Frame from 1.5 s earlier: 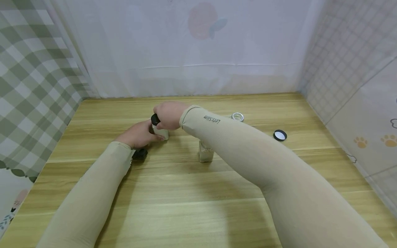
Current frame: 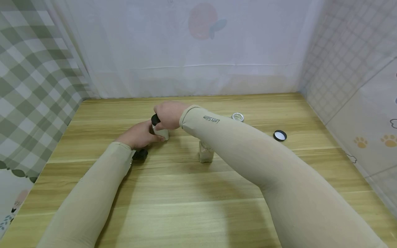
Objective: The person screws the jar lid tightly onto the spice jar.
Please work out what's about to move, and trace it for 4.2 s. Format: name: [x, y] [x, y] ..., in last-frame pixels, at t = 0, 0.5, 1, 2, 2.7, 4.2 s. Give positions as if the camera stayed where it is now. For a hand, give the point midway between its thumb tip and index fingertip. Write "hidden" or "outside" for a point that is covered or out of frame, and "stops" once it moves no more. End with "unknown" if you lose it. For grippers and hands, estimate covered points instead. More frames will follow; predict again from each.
right hand: [160, 124] [161, 124] [159, 124] [160, 125] [161, 125] [202, 86]

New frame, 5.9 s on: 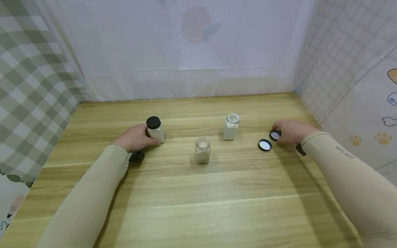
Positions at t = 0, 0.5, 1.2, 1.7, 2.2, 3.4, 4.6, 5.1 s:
black jar lid: [275, 136] [275, 135] [275, 135] [275, 135] [275, 135] [275, 135] [263, 139] [247, 137]
left hand: [161, 137] [162, 137] [154, 115] [180, 128] [202, 144] [208, 153] stops
right hand: [281, 137] [280, 137] [281, 138] [280, 137] [280, 137] [281, 138] [269, 146] [252, 142]

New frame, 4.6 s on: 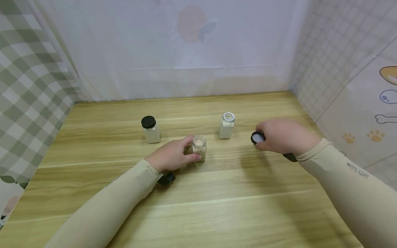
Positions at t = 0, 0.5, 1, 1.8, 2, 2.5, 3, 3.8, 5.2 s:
black jar lid: [258, 138] [242, 136] [229, 135] [217, 137] [215, 138] [213, 139] [212, 138] [211, 138] [201, 139]
right hand: [264, 144] [247, 141] [234, 139] [221, 140] [219, 141] [216, 141] [215, 141] [212, 141] [203, 144]

